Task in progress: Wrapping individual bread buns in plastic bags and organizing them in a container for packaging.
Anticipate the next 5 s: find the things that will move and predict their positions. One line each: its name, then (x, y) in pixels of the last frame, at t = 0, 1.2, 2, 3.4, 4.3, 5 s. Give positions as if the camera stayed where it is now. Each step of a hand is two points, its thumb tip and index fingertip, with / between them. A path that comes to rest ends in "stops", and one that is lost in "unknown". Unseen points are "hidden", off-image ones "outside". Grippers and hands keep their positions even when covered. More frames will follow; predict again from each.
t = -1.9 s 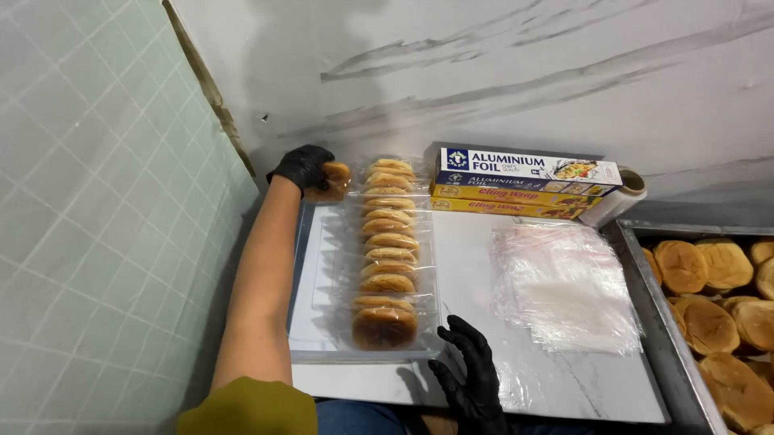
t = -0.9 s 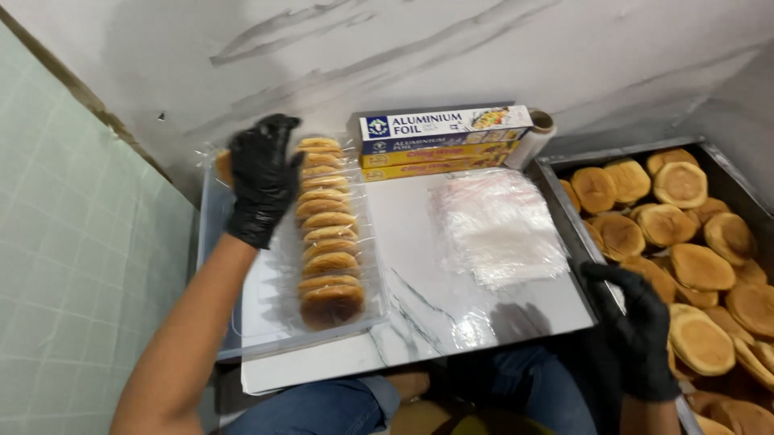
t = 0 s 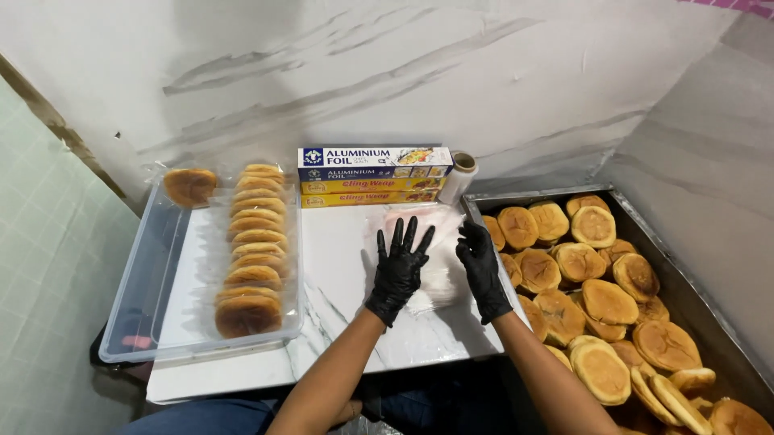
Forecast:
clear plastic bag: (429, 256) (437, 271) (438, 281) (426, 284) (444, 301) (438, 287)
left hand: (425, 255)/(432, 228) (424, 245)/(428, 234) (425, 248)/(418, 245) (421, 250)/(435, 219) (429, 263)/(442, 258) (429, 254)/(425, 255)
right hand: (460, 238)/(468, 220) (464, 251)/(486, 219) (464, 246)/(466, 237) (455, 278)/(436, 249) (463, 253)/(461, 250) (465, 251)/(464, 247)

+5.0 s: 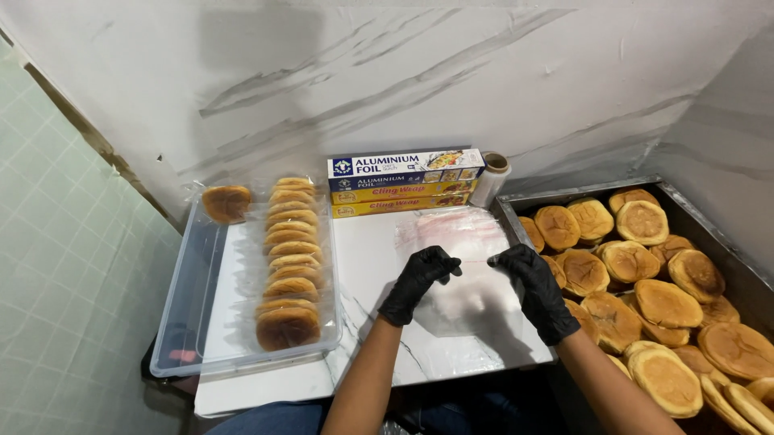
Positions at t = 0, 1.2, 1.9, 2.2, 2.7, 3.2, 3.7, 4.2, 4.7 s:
clear plastic bag: (472, 296) (462, 299) (467, 283) (471, 291) (473, 294) (472, 289) (488, 282) (476, 304) (476, 303)
left hand: (460, 262)/(456, 264) (464, 260)/(454, 259) (446, 259)/(441, 238) (460, 263)/(461, 253) (452, 264)/(463, 256) (448, 251)/(441, 244) (456, 271)/(466, 268) (457, 274)/(454, 277) (449, 275)/(451, 272)
right hand: (498, 258)/(497, 253) (453, 296)/(474, 242) (481, 267)/(491, 239) (503, 256)/(505, 252) (511, 257)/(514, 260) (500, 263)/(501, 253) (526, 249)/(529, 245) (503, 262)/(501, 257) (507, 261)/(503, 262)

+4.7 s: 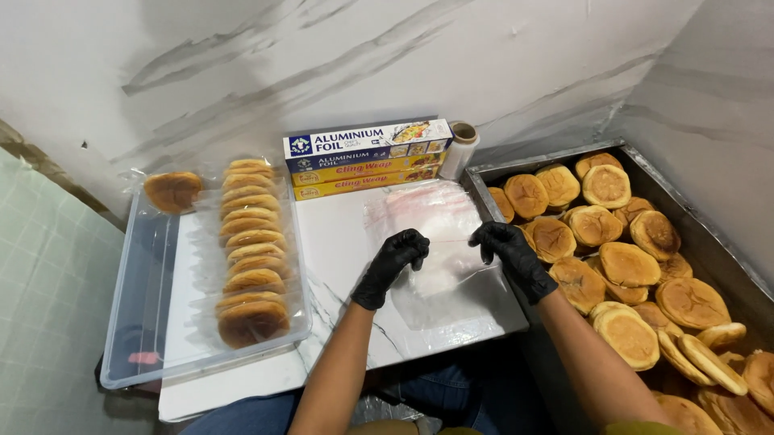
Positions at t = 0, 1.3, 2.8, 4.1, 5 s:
golden bread bun: (629, 265) (629, 265) (624, 260) (609, 220) (453, 221)
left hand: (423, 249)/(424, 246) (411, 227)/(425, 245) (419, 239)/(419, 239) (424, 244)/(422, 243) (433, 250)/(432, 248)
right hand: (478, 231)/(475, 233) (478, 220)/(470, 227) (620, 254)/(656, 251) (602, 222)/(608, 213) (456, 220)/(461, 185)

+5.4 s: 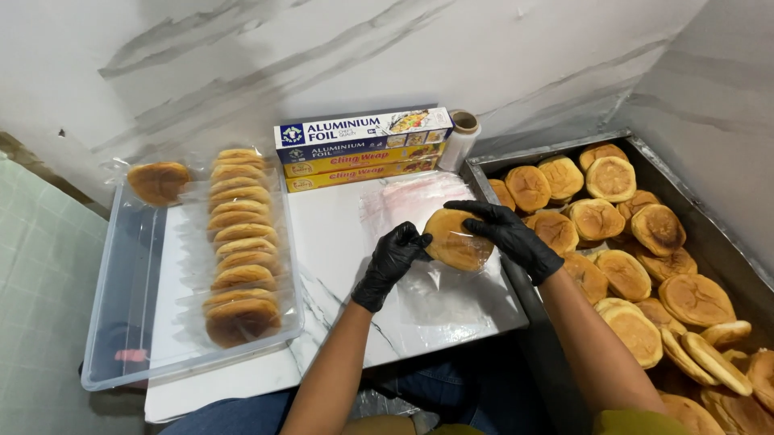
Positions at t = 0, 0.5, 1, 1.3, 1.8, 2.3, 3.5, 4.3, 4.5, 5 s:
clear plastic bag: (453, 268) (445, 259) (444, 266) (442, 263) (442, 262) (444, 257) (441, 265) (435, 265) (432, 262) (428, 267)
golden bread bun: (458, 239) (442, 229) (447, 248) (448, 252) (446, 249) (446, 235) (443, 252) (436, 262) (432, 260) (428, 275)
left hand: (436, 239)/(426, 246) (421, 226)/(407, 239) (424, 229)/(412, 239) (414, 230)/(420, 227) (410, 207)/(428, 209) (439, 243)/(438, 233) (419, 217)/(435, 223) (415, 216)/(432, 217) (414, 219)/(433, 219) (416, 213)/(439, 220)
right hand: (454, 228)/(443, 208) (471, 210)/(456, 195) (450, 234)/(449, 215) (449, 236)/(448, 217) (452, 229)/(451, 213) (471, 216)/(466, 198) (462, 219)/(460, 215) (454, 220)/(451, 225) (457, 216)/(453, 219) (450, 238)/(448, 233)

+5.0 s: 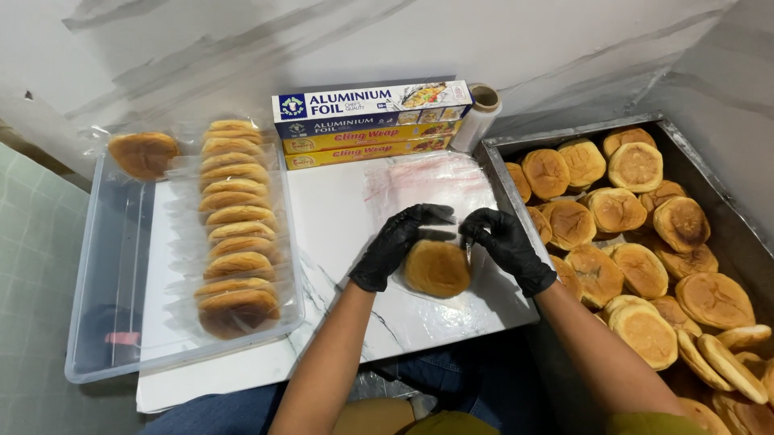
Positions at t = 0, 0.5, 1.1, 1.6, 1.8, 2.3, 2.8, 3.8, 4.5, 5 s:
clear plastic bag: (438, 260) (438, 260) (436, 248) (432, 239) (436, 234) (445, 229) (457, 226) (445, 205) (435, 195) (450, 201)
golden bread bun: (437, 268) (436, 268) (428, 262) (428, 249) (435, 244) (447, 239) (460, 237) (444, 216) (435, 206) (449, 214)
left hand: (429, 203)/(453, 211) (418, 199)/(441, 204) (404, 190)/(434, 192) (396, 196)/(420, 186) (397, 204)/(421, 187) (439, 225)/(440, 199) (461, 249)/(458, 212) (435, 217)/(430, 198) (425, 203)/(416, 190) (440, 213)/(432, 197)
right hand: (461, 228)/(459, 222) (475, 217)/(474, 205) (497, 197)/(488, 188) (465, 207)/(465, 212) (476, 198)/(473, 208) (493, 195)/(490, 203) (507, 190)/(504, 193) (481, 205)/(482, 205) (472, 218)/(475, 218) (483, 203)/(481, 193)

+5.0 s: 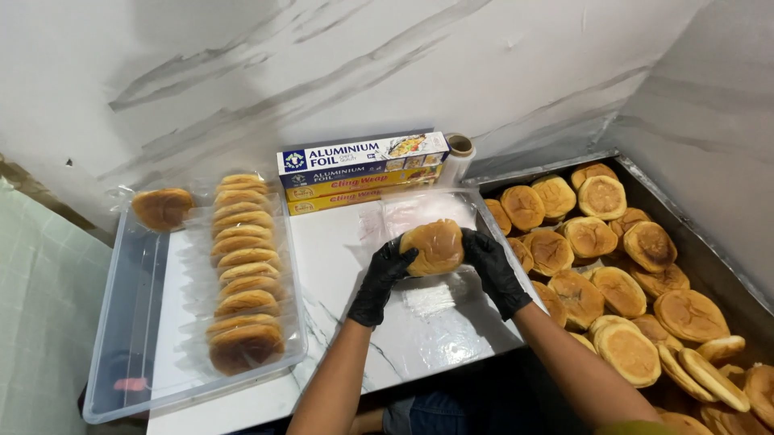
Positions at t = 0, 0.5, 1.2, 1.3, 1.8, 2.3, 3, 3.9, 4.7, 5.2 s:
clear plastic bag: (432, 236) (448, 217) (437, 237) (434, 237) (430, 233) (436, 240) (437, 237) (436, 240) (433, 249) (445, 251)
golden bread bun: (432, 248) (446, 232) (437, 249) (435, 248) (429, 245) (436, 251) (439, 244) (434, 246) (433, 254) (444, 255)
left hand: (423, 247)/(416, 233) (421, 237)/(424, 228) (434, 246)/(430, 230) (433, 246)/(426, 230) (423, 242)/(414, 228) (430, 238)/(430, 228) (414, 239)/(411, 231) (413, 233)/(412, 232) (399, 231)/(395, 222) (442, 260)/(437, 229)
right hand: (461, 236)/(459, 227) (475, 226)/(476, 223) (465, 229)/(466, 230) (466, 230)/(468, 228) (472, 233)/(473, 221) (471, 232)/(470, 226) (470, 224)/(471, 225) (471, 234)/(469, 232) (464, 235)/(473, 245) (465, 238)/(475, 248)

